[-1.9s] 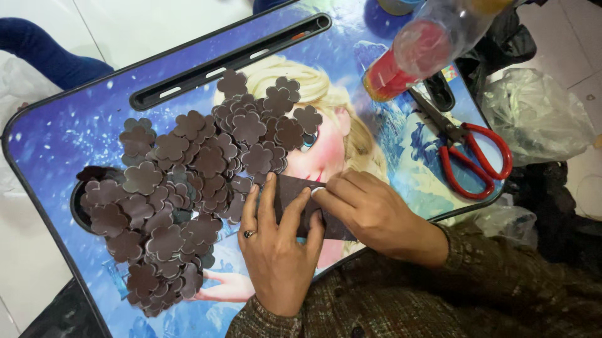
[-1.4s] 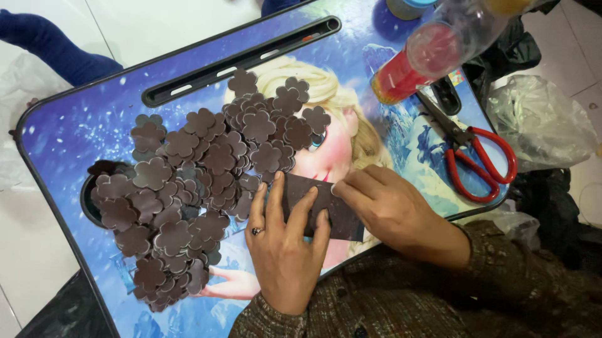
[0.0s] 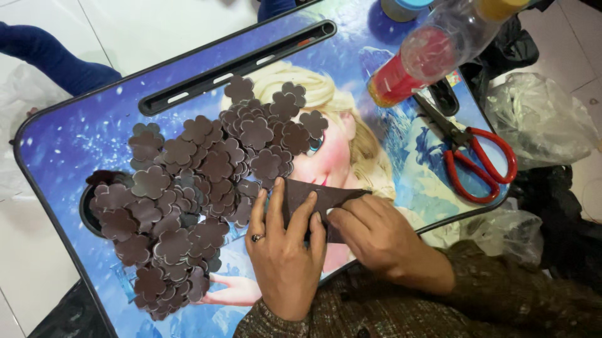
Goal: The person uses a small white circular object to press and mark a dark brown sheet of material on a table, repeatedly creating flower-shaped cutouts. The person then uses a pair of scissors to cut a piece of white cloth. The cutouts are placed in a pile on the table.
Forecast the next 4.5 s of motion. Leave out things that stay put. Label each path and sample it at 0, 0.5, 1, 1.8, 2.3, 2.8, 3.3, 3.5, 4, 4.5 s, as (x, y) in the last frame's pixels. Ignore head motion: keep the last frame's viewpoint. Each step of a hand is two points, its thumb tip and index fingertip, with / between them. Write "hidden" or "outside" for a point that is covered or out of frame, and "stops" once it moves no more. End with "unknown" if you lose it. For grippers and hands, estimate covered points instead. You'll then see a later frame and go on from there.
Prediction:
small white cloth: (329, 211) hidden hidden hidden (377, 198) outside outside (517, 15) (497, 71) (538, 21)
plastic bottle with red label and yellow cap: (436, 49) (436, 49) (436, 49) (436, 49) (436, 49) (436, 49) (436, 49) (429, 46) (437, 68) (437, 49)
left hand: (313, 219)/(310, 197) (314, 218)/(294, 206) (315, 217)/(293, 201) (314, 216)/(299, 207) (313, 217)/(307, 215) (323, 222)/(314, 215) (320, 217)/(313, 216) (320, 219)/(314, 218) (318, 218)/(309, 211) (304, 219)/(299, 209)
right hand: (342, 227)/(334, 211) (331, 193)/(322, 179) (324, 212)/(314, 194) (349, 227)/(342, 218) (380, 202)/(371, 195) outside outside (462, 27)/outside (530, 36)/(505, 38) (496, 47)/(536, 5)

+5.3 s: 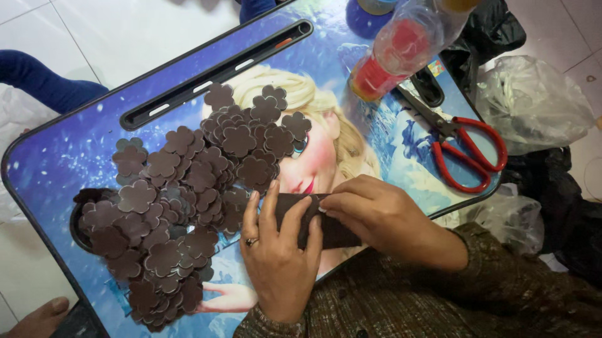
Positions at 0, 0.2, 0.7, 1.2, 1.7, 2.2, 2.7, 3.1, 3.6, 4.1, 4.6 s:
small white cloth: (322, 208) (324, 207) (329, 211) (336, 199) hidden hidden hidden hidden hidden hidden outside
left hand: (314, 220)/(305, 201) (314, 219)/(305, 202) (315, 218)/(305, 201) (318, 219)/(307, 201) (320, 221)/(312, 209) (317, 229)/(312, 222) (323, 229)/(315, 216) (320, 242)/(319, 222) (321, 239)/(316, 217) (327, 228)/(314, 212) (322, 208)/(319, 185)
right hand: (336, 217)/(327, 203) (344, 225)/(329, 206) (344, 221)/(330, 204) (351, 213)/(336, 197) (341, 205)/(331, 194) (320, 209)/(307, 194) (318, 204)/(306, 192) (322, 217)/(305, 204) (319, 216)/(304, 207) (346, 167)/(339, 158) outside

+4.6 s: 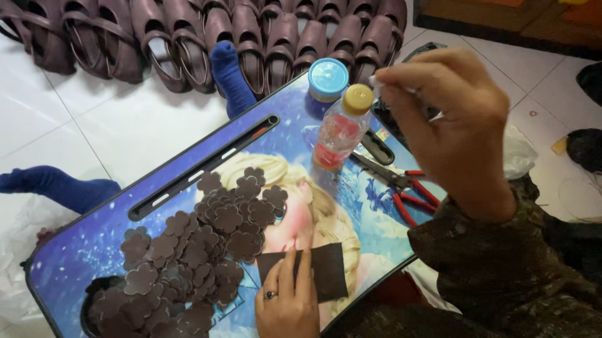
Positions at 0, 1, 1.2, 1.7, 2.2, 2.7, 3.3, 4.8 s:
small white cloth: (376, 84) (426, 105) (435, 109) (448, 129) (293, 270) (316, 272) (310, 266) hidden
plastic bottle with red label and yellow cap: (342, 128) (365, 152) (364, 135) (353, 137) stops
brown flower-shaped cutout: (301, 264) (292, 272) (290, 273) (294, 280) stops
left hand: (310, 268)/(304, 247) (283, 278)/(275, 254) (283, 280)/(270, 252) (294, 287)/(278, 270) (303, 294)/(286, 281) (305, 294)/(290, 279) (299, 297)/(289, 278) (299, 298)/(283, 290)
right hand: (389, 88)/(390, 81) (423, 113)/(414, 112) (399, 120)/(412, 101) (396, 160)/(393, 145) (310, 279)/(294, 268) (339, 286)/(314, 271) (331, 277)/(309, 266) (307, 277)/(291, 265)

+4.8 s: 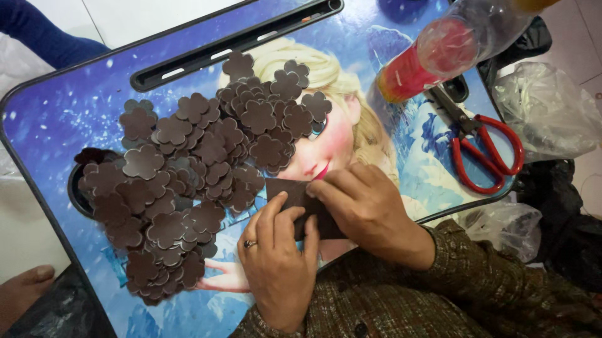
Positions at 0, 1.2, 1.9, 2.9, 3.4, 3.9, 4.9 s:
small white cloth: hidden (380, 197) (349, 200) (386, 187) (491, 131) outside outside
plastic bottle with red label and yellow cap: (451, 43) (451, 43) (451, 43) (451, 43) (451, 43) (454, 39) (477, 70)
brown flower-shaped cutout: (311, 206) (311, 206) (310, 210) (305, 218) (208, 291) hidden hidden
left hand: (311, 222)/(297, 211) (308, 228)/(301, 238) (322, 244)/(310, 228) (306, 232)/(301, 226) (218, 281)/(214, 278) (246, 218)/(235, 205) (263, 140)/(240, 115)
right hand: (327, 203)/(314, 187) (376, 204)/(366, 197) (355, 210)/(341, 194) (383, 192)/(375, 178) (475, 131)/(484, 119) outside (600, 48)/(601, 32)

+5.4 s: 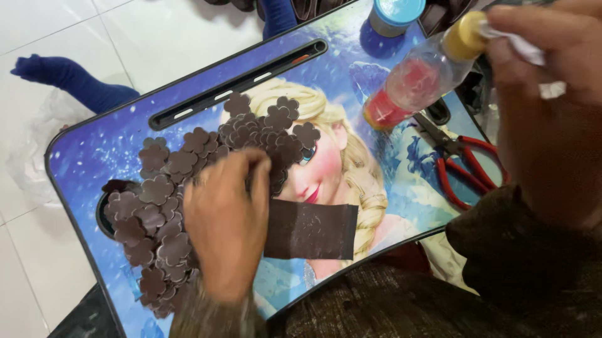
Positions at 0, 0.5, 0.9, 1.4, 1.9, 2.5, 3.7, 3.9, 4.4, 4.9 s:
small white cloth: (517, 45) (338, 212) (315, 219) (318, 221) (336, 220) (330, 216) (322, 240) (328, 243) (329, 236) (327, 232)
brown flower-shaped cutout: (256, 164) (308, 219) stops
left hand: (265, 167)/(260, 163) (298, 231)/(287, 216) (311, 231)/(293, 218) (313, 232)/(296, 217) (316, 232)/(296, 218) (316, 231)/(295, 218) (300, 231)/(294, 218) stops
right hand: (467, 82)/(483, 53) (341, 221)/(327, 202) (326, 222)/(306, 208) (326, 225)/(313, 209) (343, 224)/(330, 211) (339, 224)/(326, 211) (333, 244)/(317, 231) (339, 248)/(322, 235) (338, 243)/(323, 229) (340, 241)/(325, 225)

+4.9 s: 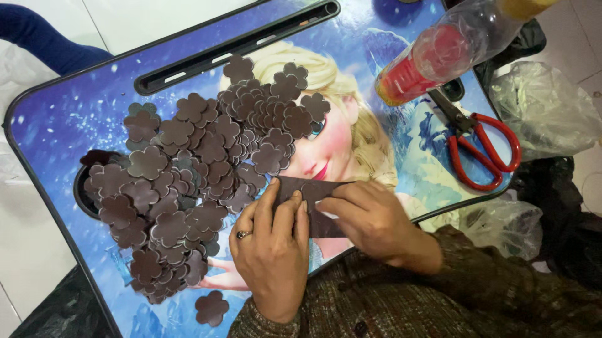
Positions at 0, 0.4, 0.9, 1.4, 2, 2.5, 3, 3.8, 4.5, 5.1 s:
small white cloth: (326, 211) (581, 92) outside (598, 14) outside (404, 145) (314, 216) (338, 230) (321, 238) (329, 233)
plastic bottle with red label and yellow cap: (448, 49) (448, 49) (441, 47) (439, 56) (445, 30) (429, 51) stops
brown flower-shaped cutout: (310, 198) (308, 196) (306, 194) (301, 198) (303, 210) (309, 213) (304, 215) (315, 212) stops
left hand: (301, 208)/(295, 196) (297, 209)/(306, 182) (296, 210)/(295, 185) (292, 214)/(289, 195) (293, 215)/(284, 208) (302, 231)/(301, 210) (307, 231)/(299, 216) (307, 228)/(301, 213) stops
right hand: (340, 221)/(326, 204) (534, 88)/(554, 69) outside (573, 0)/outside (518, 15)/outside (475, 104)/(484, 79) (323, 222)/(310, 206) (350, 239)/(333, 222) (332, 243)/(317, 227) (339, 243)/(320, 227)

